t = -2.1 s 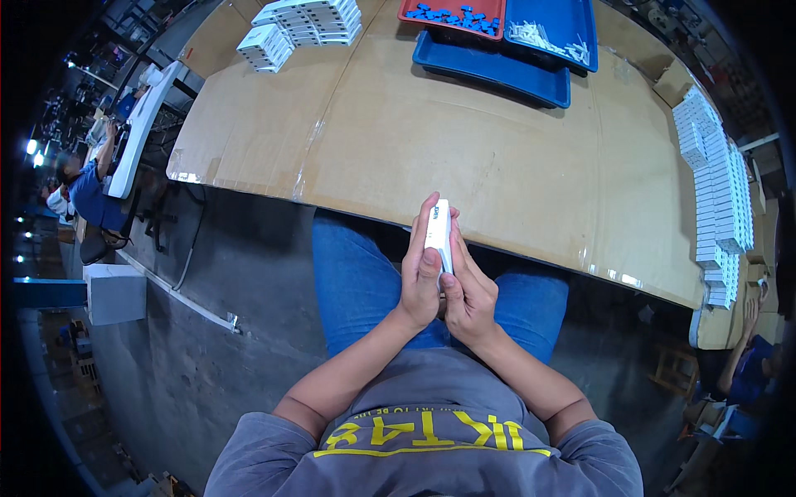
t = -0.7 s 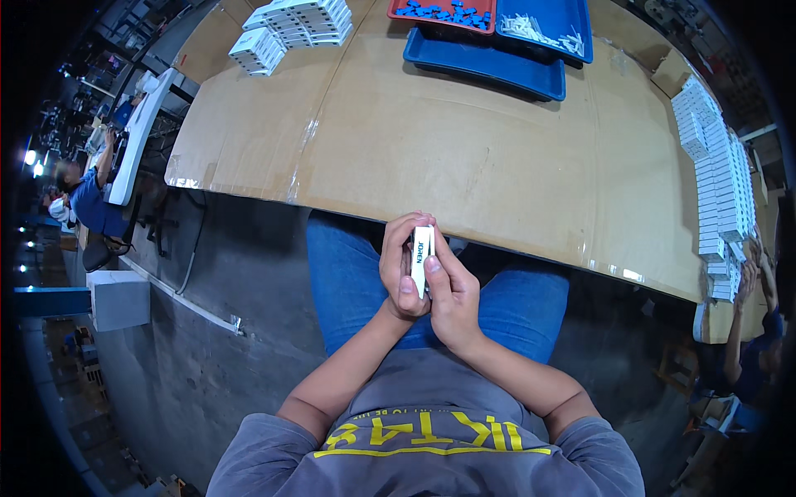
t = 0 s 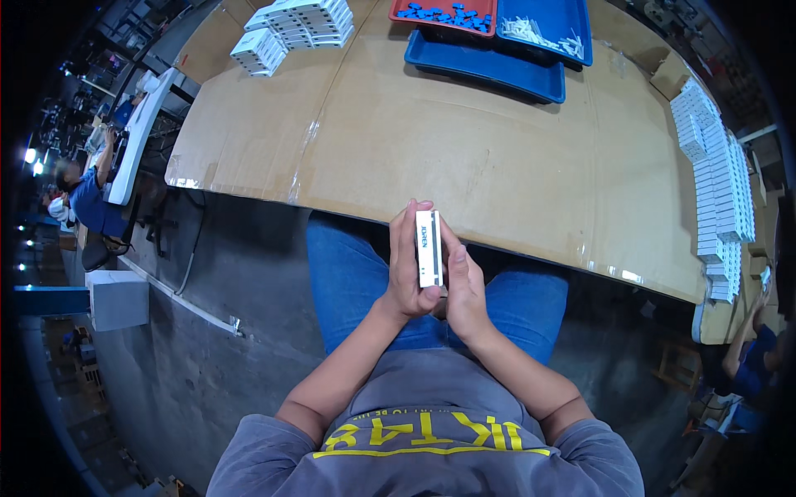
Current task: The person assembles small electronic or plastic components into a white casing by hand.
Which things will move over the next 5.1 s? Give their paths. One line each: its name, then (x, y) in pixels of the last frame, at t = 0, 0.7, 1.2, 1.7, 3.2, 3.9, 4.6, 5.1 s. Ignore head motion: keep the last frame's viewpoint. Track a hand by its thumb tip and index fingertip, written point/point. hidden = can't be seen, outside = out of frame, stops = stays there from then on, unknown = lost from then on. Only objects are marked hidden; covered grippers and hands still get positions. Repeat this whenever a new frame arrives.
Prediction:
white casing base with internal fittings: (427, 248) (432, 261) (450, 241) (417, 229) (439, 233) (425, 227) (434, 241) (424, 252)
flat white casing cover: (439, 247) (441, 261) (461, 233) (433, 230) (448, 232) (435, 231) (443, 235) (441, 246)
left hand: (439, 290)/(413, 203) (406, 225)/(452, 231) (430, 231)/(456, 223) (415, 223)/(437, 216) (439, 252)/(422, 189) (418, 244)/(420, 190) (451, 270)/(417, 194) (411, 267)/(425, 215)
right hand: (447, 246)/(441, 215) (425, 294)/(434, 233) (485, 244)/(456, 214) (438, 265)/(439, 226) (445, 246)/(451, 212) (434, 263)/(440, 228) (440, 242)/(436, 223) (434, 258)/(436, 228)

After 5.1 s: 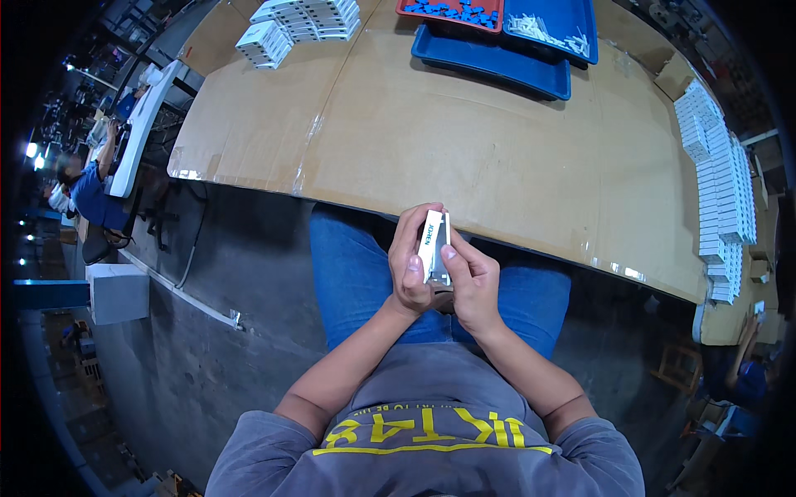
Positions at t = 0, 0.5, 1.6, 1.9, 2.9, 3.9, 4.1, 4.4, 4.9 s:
white casing base with internal fittings: (430, 245) (426, 245) (431, 180) (441, 173) (432, 149) stops
flat white casing cover: (448, 239) (443, 232) (495, 185) (493, 191) (493, 161) stops
small clear plastic bag: hidden hidden hidden hidden hidden (526, 61) (529, 55) (518, 147) (480, 195)
left hand: (418, 258)/(432, 208) (395, 211)/(443, 209) (402, 168)/(419, 155) (445, 209)/(453, 185) (450, 171)/(439, 159) (452, 171)/(439, 154) (443, 168)/(431, 150) (463, 148)/(467, 147) (466, 188)/(468, 189)
right hand: (440, 251)/(442, 221) (423, 279)/(446, 205) (490, 201)/(505, 191) (478, 234)/(488, 201) (496, 56)/(514, 55) (528, 63)/(530, 60) (536, 58)/(533, 58) (526, 141)/(521, 146) (496, 199)/(495, 194)

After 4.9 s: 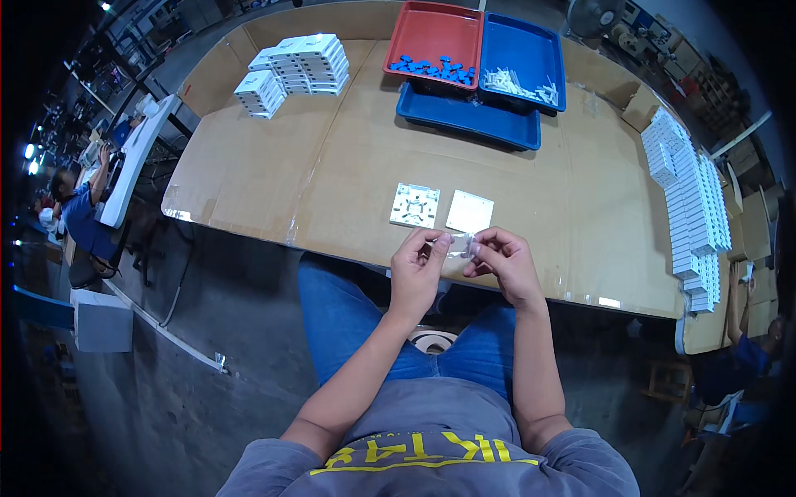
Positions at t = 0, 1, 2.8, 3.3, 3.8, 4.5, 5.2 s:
small clear plastic bag: (459, 245) (448, 272) (438, 293) (451, 281) (455, 255) (457, 243) (457, 246)
small white plastic plug: hidden hidden hidden hidden hidden (517, 88) (534, 62)
left hand: (446, 239)/(448, 240) (444, 266)/(443, 261) (444, 272)/(458, 283) (444, 261)/(466, 268) (451, 236)/(476, 242) (447, 225)/(475, 232) (446, 224)/(476, 236)
right hand: (474, 248)/(472, 243) (455, 266)/(449, 269) (463, 276)/(451, 278) (462, 255)/(442, 265) (511, 193)/(500, 190) (523, 92)/(518, 89) (535, 60)/(533, 57)

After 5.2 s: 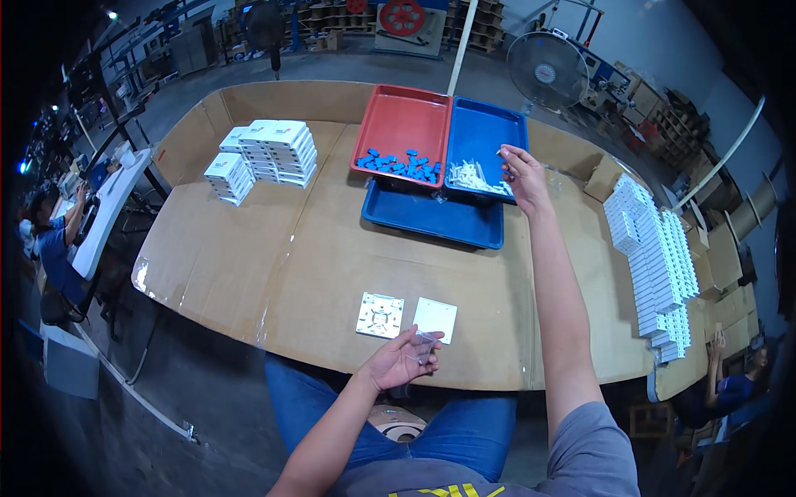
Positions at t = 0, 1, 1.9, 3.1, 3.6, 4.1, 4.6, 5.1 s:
small white plastic plug: (502, 153) (430, 344) (418, 356) (418, 358) (424, 356) hidden hidden hidden
small white plastic plug: hidden hidden hidden (505, 171) (470, 297) (443, 343) (430, 357) (428, 359)
left hand: (412, 327)/(441, 335) (421, 331)/(440, 337) (413, 322)/(443, 334) (417, 326)/(445, 336) (422, 324)/(449, 336) (431, 334)/(448, 342) stops
right hand: (504, 151)/(502, 147) (437, 339)/(434, 335) (466, 269)/(458, 272) (507, 171)/(509, 169) (476, 301)/(478, 288) (455, 344)/(451, 326) (444, 344)/(432, 331) (432, 341)/(428, 342)

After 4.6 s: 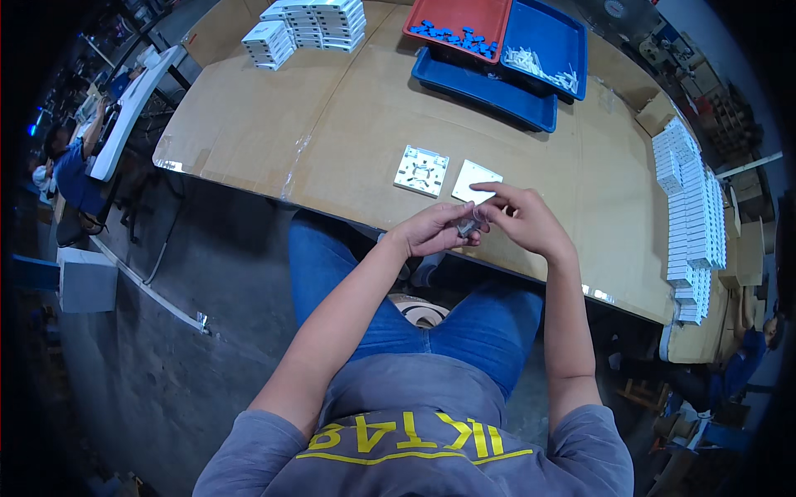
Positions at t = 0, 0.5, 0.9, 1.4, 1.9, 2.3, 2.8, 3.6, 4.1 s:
small white plastic plug: hidden hidden hidden hidden hidden hidden hidden (522, 54) (524, 103)
right hand: (487, 210)/(475, 195) (473, 208)/(468, 212) (472, 208)/(466, 219) (501, 153)/(495, 158) (515, 63)/(514, 59) (505, 63)/(509, 60) (511, 62)/(513, 60) (523, 54)/(520, 54) (526, 105)/(522, 101)

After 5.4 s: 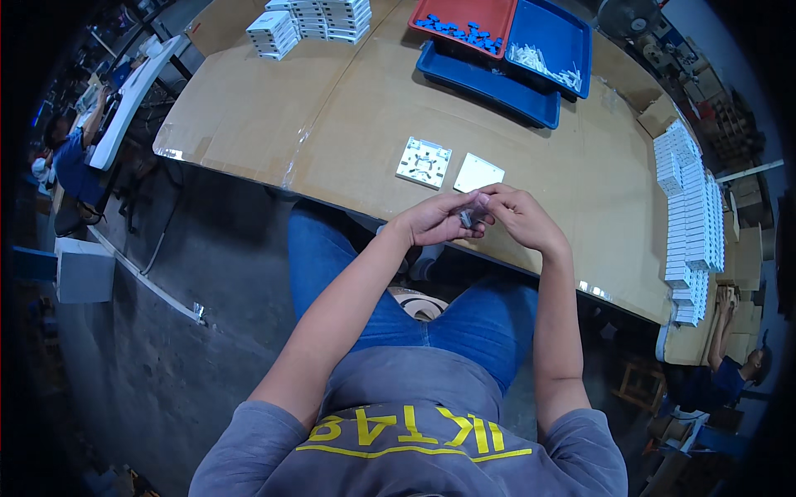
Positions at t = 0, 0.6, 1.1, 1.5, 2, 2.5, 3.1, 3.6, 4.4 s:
small clear plastic bag: (470, 214) (468, 217) (469, 210) (471, 212) (472, 212) (473, 211) (466, 205) (471, 241) (469, 254)
small white plastic plug: hidden hidden hidden hidden (570, 74) (563, 63) (542, 143) (496, 223) (465, 257)
right hand: (485, 199)/(477, 203) (477, 200)/(470, 209) (529, 132)/(520, 134) (579, 81)/(576, 75) (575, 79)/(571, 77) (564, 66)/(564, 62) (547, 148)/(541, 140) (507, 222)/(506, 215) (481, 242)/(469, 245)

